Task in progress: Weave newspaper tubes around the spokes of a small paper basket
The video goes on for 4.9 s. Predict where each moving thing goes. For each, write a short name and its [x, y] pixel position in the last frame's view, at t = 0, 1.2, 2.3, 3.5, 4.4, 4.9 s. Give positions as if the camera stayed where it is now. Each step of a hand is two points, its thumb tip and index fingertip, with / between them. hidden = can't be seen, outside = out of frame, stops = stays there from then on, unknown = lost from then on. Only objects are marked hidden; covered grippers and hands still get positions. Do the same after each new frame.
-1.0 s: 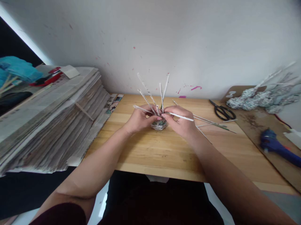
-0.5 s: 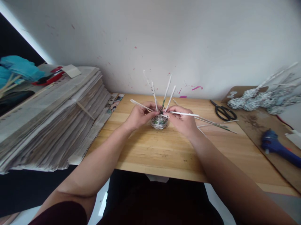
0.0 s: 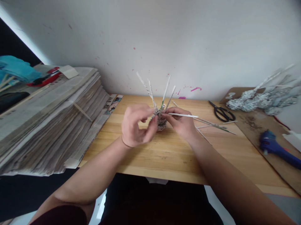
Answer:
small woven newspaper basket with spokes: [160, 121] [158, 122] [158, 126] [158, 126] [157, 127] [156, 127]
left hand: [157, 116]/[150, 110] [160, 114]/[159, 114] [162, 118]/[161, 118] [160, 114]/[159, 118] [161, 120]/[158, 118] [158, 114]/[152, 110]
right hand: [162, 115]/[164, 115] [163, 116]/[160, 112] [167, 113]/[163, 116] [164, 115]/[159, 118] [163, 117]/[161, 117] [160, 119]/[158, 120]

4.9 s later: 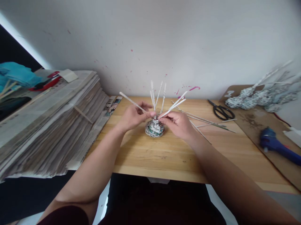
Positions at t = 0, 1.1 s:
left hand: [156, 114]/[151, 110] [157, 121]/[158, 117]

